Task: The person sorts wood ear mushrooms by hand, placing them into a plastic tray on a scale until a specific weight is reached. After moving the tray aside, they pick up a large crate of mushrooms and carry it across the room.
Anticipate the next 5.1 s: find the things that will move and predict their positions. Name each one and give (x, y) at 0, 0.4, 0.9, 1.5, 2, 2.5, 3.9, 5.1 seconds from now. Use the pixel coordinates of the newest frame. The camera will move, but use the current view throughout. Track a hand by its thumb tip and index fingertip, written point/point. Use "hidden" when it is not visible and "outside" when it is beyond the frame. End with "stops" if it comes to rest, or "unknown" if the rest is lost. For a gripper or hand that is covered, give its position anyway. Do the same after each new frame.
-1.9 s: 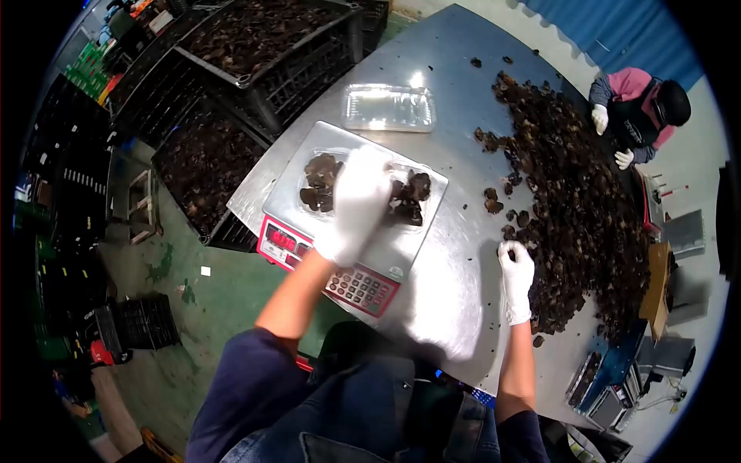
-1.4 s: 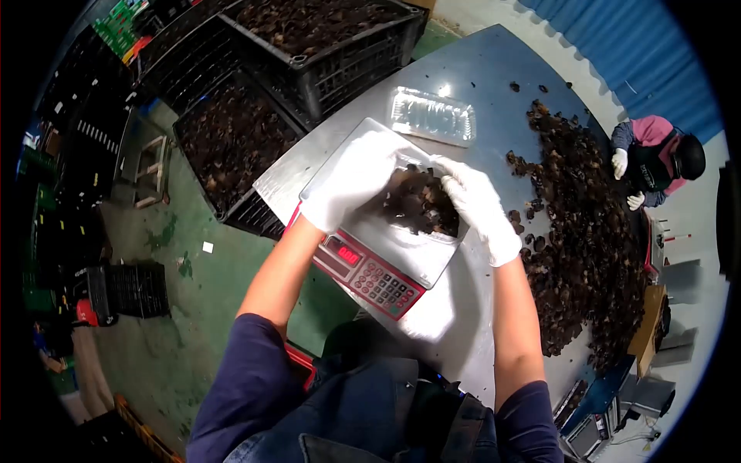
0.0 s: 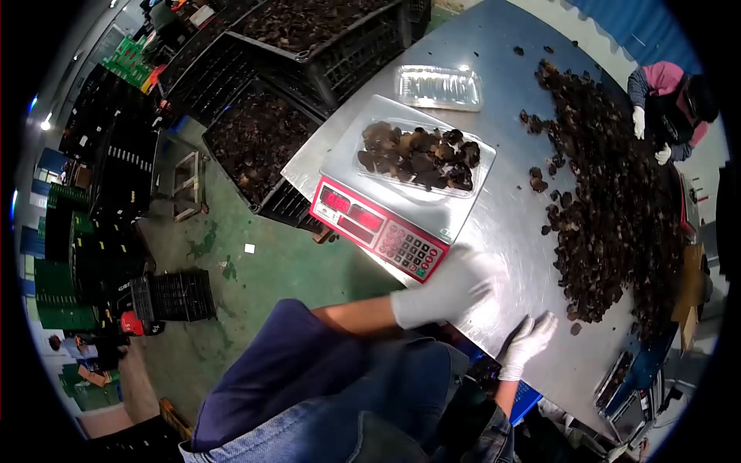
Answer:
clear plastic tray of mushrooms: (419, 156) (423, 159) (504, 218) (587, 385) (597, 380) stops
clear plastic tray: (438, 88) (438, 88) (438, 88) (438, 88) (438, 88) (442, 86) (428, 166) (417, 166)
left hand: (482, 287)/(489, 272) (401, 159)/(355, 125) (479, 231)/(464, 161) (594, 373)/(613, 340) (613, 286)/(622, 277) (437, 104)/(441, 95) (420, 199)/(434, 188) (536, 242)/(537, 231)
right hand: (529, 317)/(549, 310) (492, 163)/(504, 161) (548, 248)/(561, 235) (582, 412)/(581, 408) (604, 350)/(616, 351) (561, 240)/(578, 229) (531, 296)/(539, 285) (566, 261)/(568, 259)

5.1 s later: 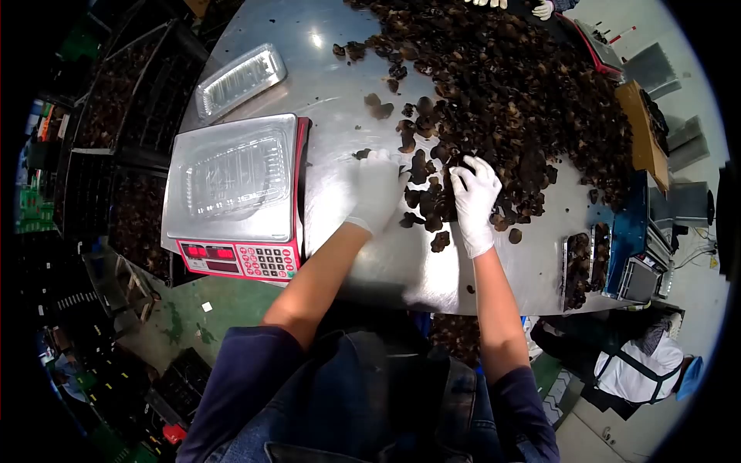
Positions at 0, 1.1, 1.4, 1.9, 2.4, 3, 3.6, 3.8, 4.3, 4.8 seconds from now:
left hand: (405, 173)/(399, 162) (389, 196)/(393, 181) (379, 218)/(385, 198) (379, 184)/(381, 176) (391, 181)/(393, 168) (405, 171)/(408, 157) (400, 182)/(407, 172) (407, 184)/(409, 164) (388, 192)/(364, 159) (396, 229)/(408, 164)
right hand: (453, 175)/(455, 172) (429, 234)/(450, 209) (411, 238)/(418, 214) (468, 225)/(471, 225) (447, 218)/(447, 202) (443, 239)/(460, 219) (448, 219)/(457, 205) (451, 216)/(456, 211) (463, 286)/(491, 258) (410, 229)/(450, 180)

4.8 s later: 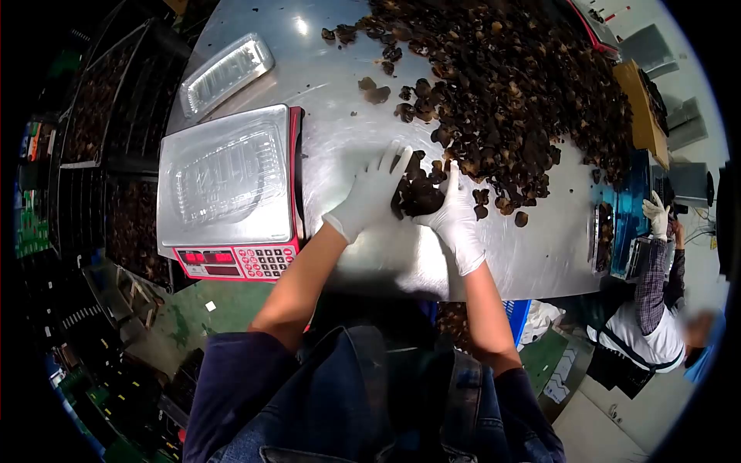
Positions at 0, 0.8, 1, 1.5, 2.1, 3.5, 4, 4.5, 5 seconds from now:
handful of wood ear mushrooms: (418, 191) (373, 170) (238, 168) (219, 176) stops
left hand: (399, 219)/(409, 150) (359, 173)/(359, 148) (242, 184)/(229, 157) (202, 218)/(189, 173) (390, 218)/(392, 199) (448, 213)/(453, 198) (474, 185)/(474, 178) (437, 218)/(447, 213) (472, 214)/(482, 198)
right hand: (415, 218)/(453, 165) (365, 190)/(363, 148) (250, 185)/(235, 150) (300, 171)/(287, 121) (464, 220)/(476, 204) (508, 206)/(515, 192) (513, 296)/(522, 279) (484, 236)/(496, 226) (539, 208)/(545, 205)

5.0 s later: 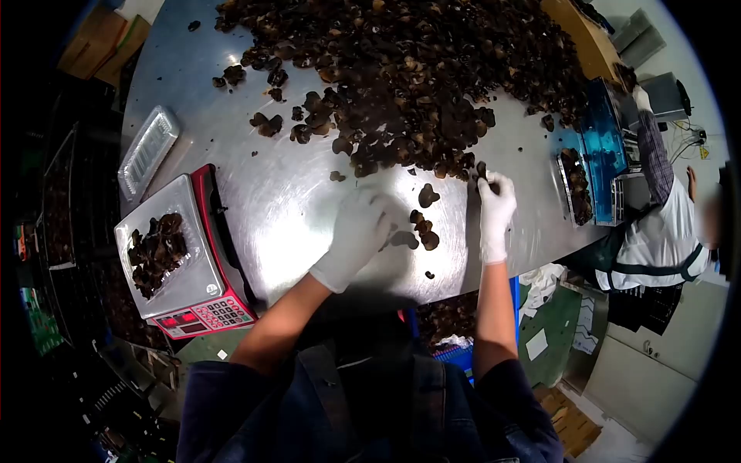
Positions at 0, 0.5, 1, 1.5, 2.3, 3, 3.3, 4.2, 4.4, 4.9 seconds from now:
handful of wood ear mushrooms: (421, 228) (435, 226) (385, 228) (332, 221) (131, 267) hidden hidden hidden hidden hidden
left hand: (389, 219)/(394, 199) (392, 209)/(397, 202) (383, 249)/(384, 202) (342, 221)/(339, 200) (138, 267)/(129, 260) (139, 270)/(116, 253) (140, 267)/(122, 252) (326, 285)/(318, 253) (347, 273)/(322, 232) (459, 298)/(459, 256)
right hand: (480, 183)/(485, 177) (437, 246)/(447, 208) (394, 249)/(400, 202) (350, 221)/(347, 191) (160, 259)/(136, 226) (159, 248)/(147, 238) (157, 245)/(155, 241) (402, 243)/(396, 218) (418, 154)/(430, 123) (448, 164)/(449, 139)

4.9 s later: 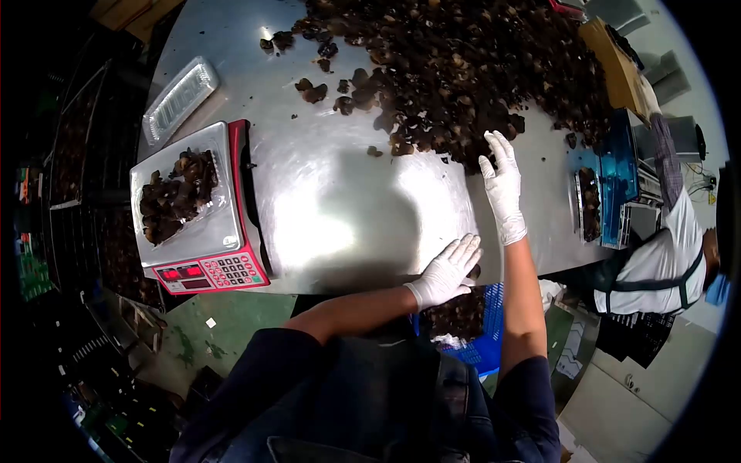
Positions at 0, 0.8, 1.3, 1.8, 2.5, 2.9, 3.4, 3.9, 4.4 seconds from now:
clear plastic tray: (179, 194) (179, 194) (179, 194) (179, 194) (179, 194) (179, 194) (182, 192) (255, 179) (513, 232)
small handful of wood ear mushrooms: hidden (453, 196) (457, 186) (457, 192) (159, 192) hidden hidden hidden hidden
left hand: (470, 290)/(477, 248) (390, 164)/(394, 153) (409, 159)/(409, 153) (431, 199)/(439, 186) (161, 207)/(150, 194) (165, 225)/(134, 207) (131, 224)/(130, 214) (182, 193)/(182, 175) (484, 210)/(485, 190)
right hand: (481, 158)/(486, 135) (453, 205)/(463, 189) (479, 184)/(484, 174) (461, 194)/(463, 184) (166, 187)/(158, 170) (169, 178)/(160, 156) (210, 143)/(226, 119) (316, 144)/(327, 128) (560, 250)/(555, 238)

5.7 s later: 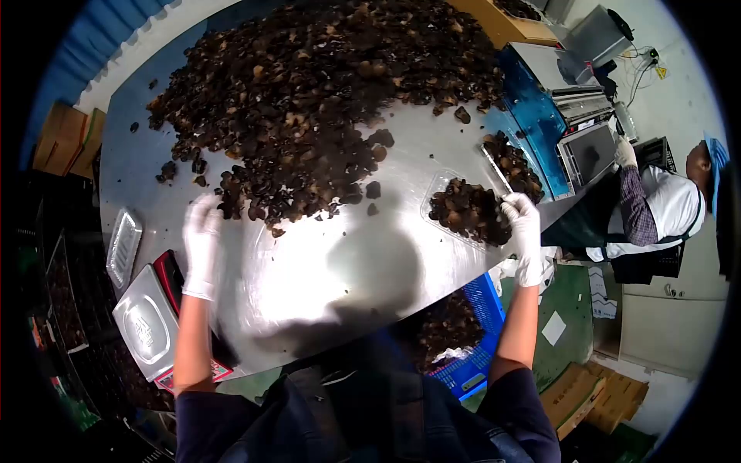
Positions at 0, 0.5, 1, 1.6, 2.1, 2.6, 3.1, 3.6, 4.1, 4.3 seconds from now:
clear plastic tray: (124, 247) (125, 244) (124, 245) (142, 323) (149, 327) stops
single wood ear mushroom: hidden (276, 283) (267, 296) (189, 307) (159, 329) stops
left hand: (213, 212)/(213, 198) (135, 240)/(135, 236) (133, 249)/(133, 244) (160, 346)/(154, 336) (174, 355)/(162, 343) (296, 262)/(269, 238) (382, 340)/(380, 333) (207, 213)/(185, 204) (266, 281)/(239, 255) (267, 289)/(224, 268)
right hand: (498, 207)/(497, 203) (270, 278)/(265, 272) (252, 293)/(246, 288) (168, 311)/(163, 303) (266, 229)/(265, 219) (430, 340)/(434, 321) (328, 223)/(337, 206) (422, 291)/(425, 268) (283, 251)/(273, 234) (261, 213)/(253, 196)

